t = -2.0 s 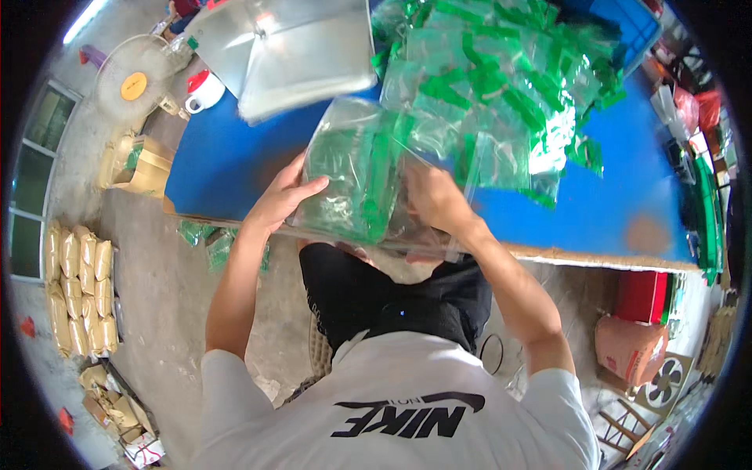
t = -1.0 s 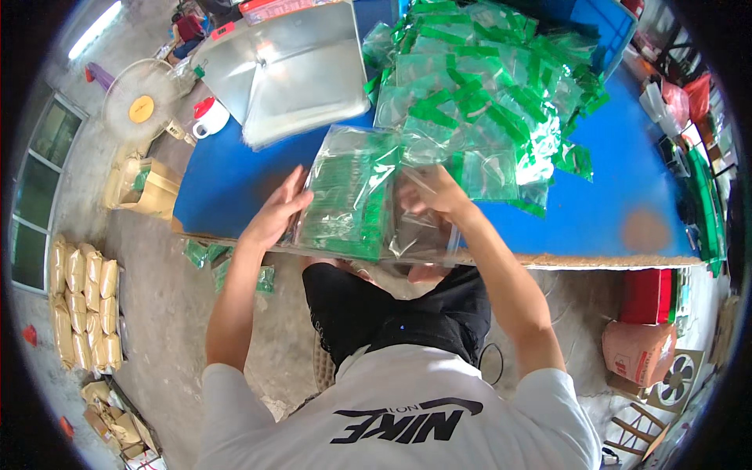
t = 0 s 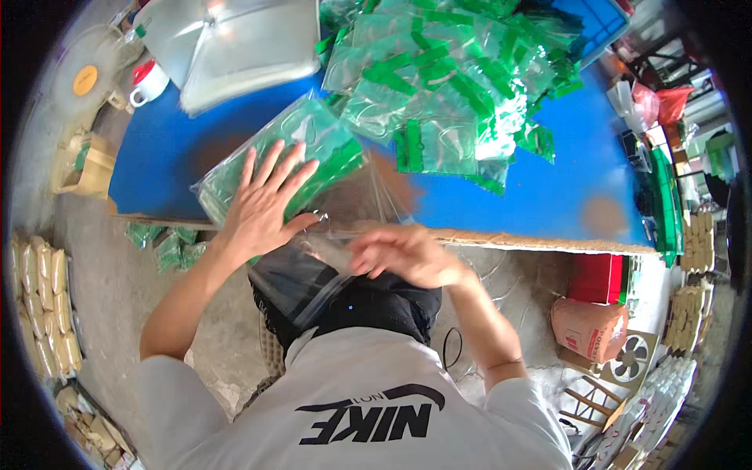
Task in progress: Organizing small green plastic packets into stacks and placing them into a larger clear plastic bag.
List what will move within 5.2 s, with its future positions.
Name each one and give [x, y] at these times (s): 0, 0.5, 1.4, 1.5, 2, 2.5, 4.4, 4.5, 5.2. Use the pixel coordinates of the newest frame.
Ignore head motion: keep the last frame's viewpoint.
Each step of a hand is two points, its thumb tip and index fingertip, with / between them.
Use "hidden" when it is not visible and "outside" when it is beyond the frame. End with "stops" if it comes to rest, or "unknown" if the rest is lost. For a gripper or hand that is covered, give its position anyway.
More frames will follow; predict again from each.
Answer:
large clear bag of green packets: [300, 194] [211, 165] [196, 167] stops
stack of small green packets: hidden hidden [300, 220] [310, 216] [297, 215] [302, 220] [255, 244] [261, 250] [303, 230]
left hand: [310, 210]/[312, 156] [198, 185]/[217, 135] [297, 240]/[304, 235] [301, 239]/[305, 233] [303, 240]/[302, 230] [304, 251]/[305, 239] [275, 273]/[266, 245] [278, 274]/[266, 243] [304, 259]/[299, 235]
right hand: [377, 245]/[357, 237] [384, 135]/[406, 92] [343, 219]/[327, 202] [366, 170]/[360, 147] [320, 136]/[320, 122] [361, 165]/[375, 143] [326, 231]/[316, 209] [335, 195]/[334, 188] [364, 235]/[362, 221]

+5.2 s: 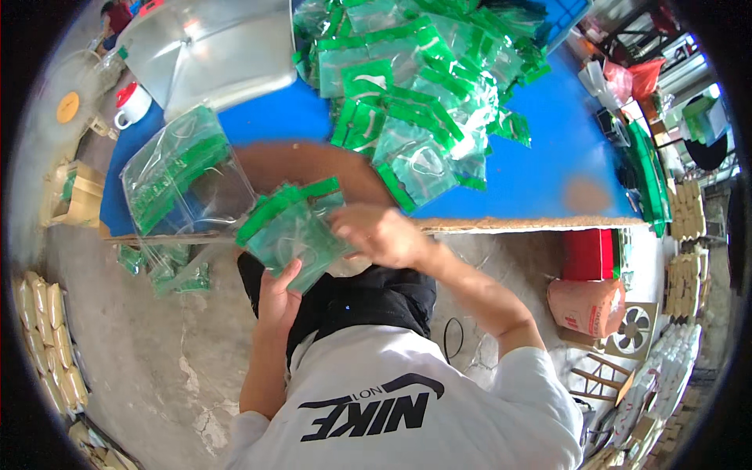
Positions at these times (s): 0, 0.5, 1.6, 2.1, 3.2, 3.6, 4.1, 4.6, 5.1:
stack of small green packets: [294, 233] [329, 230] [308, 232] [288, 249] [274, 224] [267, 228] [316, 258] [293, 233] [326, 239]
small green plastic packet: [368, 79] [368, 79] [368, 79] [368, 79] [368, 79] [362, 109] [410, 244] hidden hidden
small green plastic packet: hidden hidden hidden [471, 166] [471, 166] [471, 166] [471, 166] [471, 166] [451, 188]
left hand: [297, 261]/[290, 240] [342, 264]/[341, 240] [310, 267]/[309, 239] [297, 286]/[297, 254] [276, 266]/[278, 230] [268, 273]/[262, 241] [293, 298]/[291, 259] [291, 271]/[298, 241] [318, 272]/[325, 246]
right hand: [352, 232]/[349, 219] [378, 229]/[370, 206] [364, 165]/[386, 142] [372, 195]/[375, 177] [330, 222]/[336, 217] [331, 160]/[355, 120] [357, 230]/[357, 235] [376, 212]/[377, 183] [416, 212]/[435, 202]

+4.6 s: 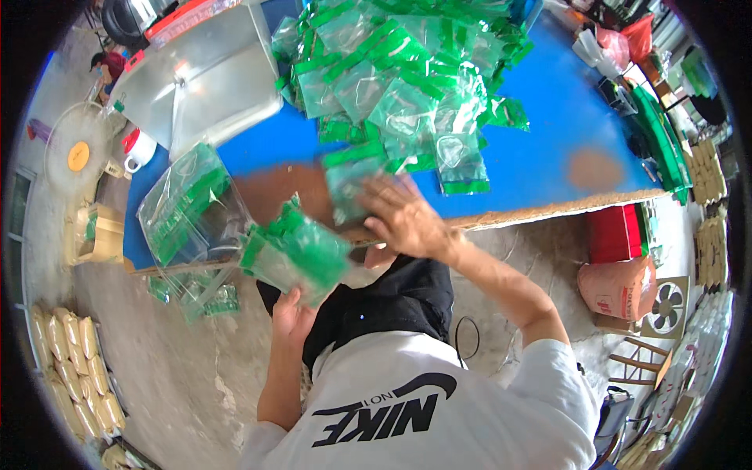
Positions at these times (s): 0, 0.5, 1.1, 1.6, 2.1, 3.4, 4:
stack of small green packets: [295, 253] [327, 254] [305, 255] [317, 245] [316, 246] stops
small green plastic packet: [461, 164] [439, 187] hidden hidden hidden hidden hidden
small green plastic packet: hidden hidden [376, 191] [346, 222] hidden hidden hidden
small green plastic packet: hidden hidden hidden [391, 149] [356, 189] hidden hidden
left hand: [296, 288]/[303, 259] [321, 287]/[329, 261] [301, 301]/[307, 271] [316, 285]/[322, 255] [321, 285]/[322, 259] [318, 285]/[325, 257] [312, 281]/[323, 251]
right hand: [368, 222]/[367, 193] [410, 216]/[428, 203] [377, 243]/[394, 196] [360, 194]/[370, 190] [378, 212]/[374, 183] [367, 231]/[358, 212] [358, 208]/[353, 184]

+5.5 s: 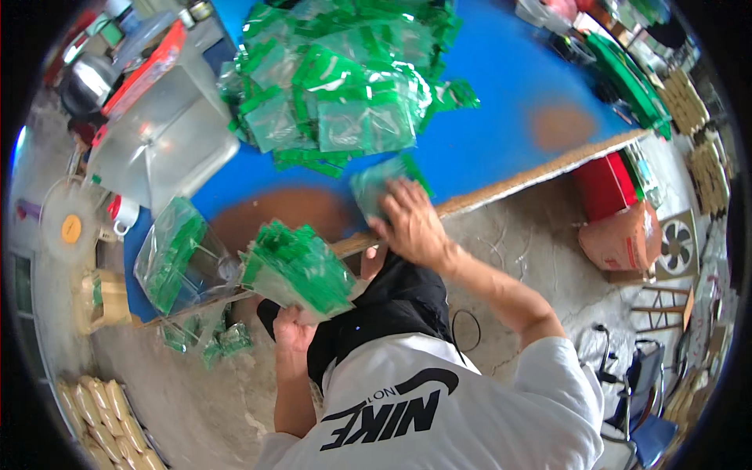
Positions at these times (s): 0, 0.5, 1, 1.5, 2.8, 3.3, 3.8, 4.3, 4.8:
stack of small green packets: [297, 270] [286, 274] [274, 269] [273, 205] [262, 241] [280, 253] [276, 247] [280, 205] [269, 243]
left hand: [290, 310]/[292, 279] [290, 316]/[293, 285] [303, 300]/[290, 277] [289, 235]/[248, 194] [278, 268]/[267, 230] [217, 278]/[234, 232] [232, 279]/[207, 259] [227, 286]/[178, 273] [182, 301]/[175, 294]
right hand: [377, 218]/[387, 196] [339, 223]/[337, 185] [302, 300]/[296, 201] [294, 238]/[290, 177] [294, 222]/[299, 215] [292, 260]/[287, 232] [290, 269]/[286, 191] [291, 230]/[300, 160] [280, 242]/[274, 220]

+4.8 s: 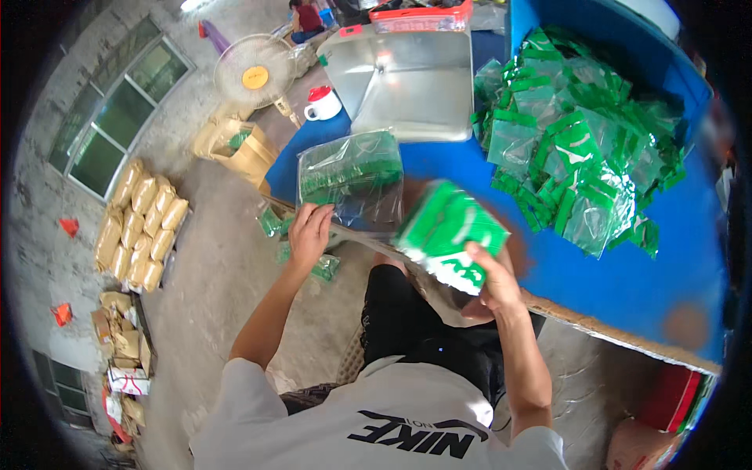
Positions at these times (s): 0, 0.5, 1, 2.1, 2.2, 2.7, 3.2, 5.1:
large clear bag of green packets: [350, 182] [376, 192] [369, 188] [377, 192] [378, 190] [385, 209] [404, 205] [451, 216]
stack of small green packets: [452, 235] [503, 178] [447, 240] [410, 211] [407, 205] [401, 193] [412, 193] hidden
left hand: [329, 210]/[329, 201] [390, 216]/[388, 214] [383, 202]/[381, 198] [379, 196]/[377, 193] [378, 191]/[377, 189] [327, 160]/[329, 151] [349, 177]/[367, 169] [419, 208]/[419, 162]
right hand: [467, 244]/[465, 221] [530, 187]/[509, 181] [462, 221]/[447, 222] [396, 202]/[409, 197] [397, 198]/[414, 193] [393, 185]/[403, 179] [417, 185]/[430, 181] [463, 278]/[464, 265]

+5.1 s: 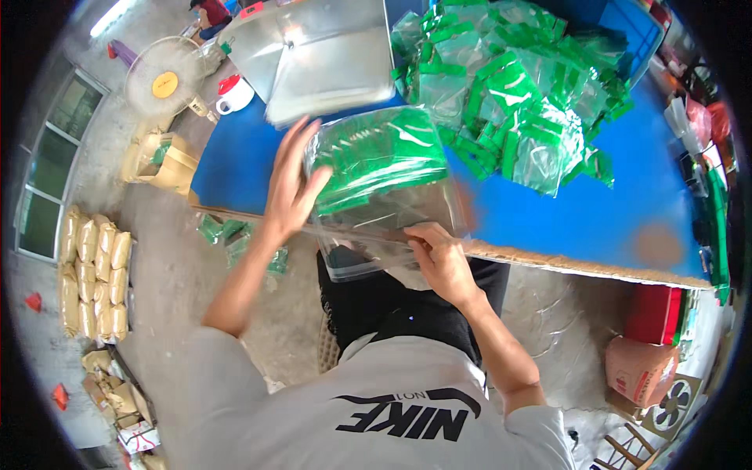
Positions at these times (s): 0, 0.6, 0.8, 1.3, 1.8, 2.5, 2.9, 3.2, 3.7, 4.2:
large clear bag of green packets: [382, 182] [377, 180] [379, 179] [373, 175] [372, 178] [377, 182] [380, 182] [380, 182] [384, 182] [357, 123]
left hand: [346, 183]/[335, 133] [334, 217]/[338, 204] [347, 225]/[346, 211] [320, 252]/[300, 234] [319, 272]/[319, 273] [314, 159]/[299, 145] [399, 360]/[417, 339] [416, 410]/[430, 395] [316, 243]/[326, 234] [241, 127]/[250, 121]
right hand: [410, 244]/[408, 230] [365, 240]/[359, 228] [341, 220]/[335, 200] [339, 233]/[329, 215] [336, 270]/[330, 258] [547, 316]/[546, 314] [551, 259]/[552, 253] [478, 202]/[468, 190] [474, 211]/[468, 204] [454, 61]/[456, 64]

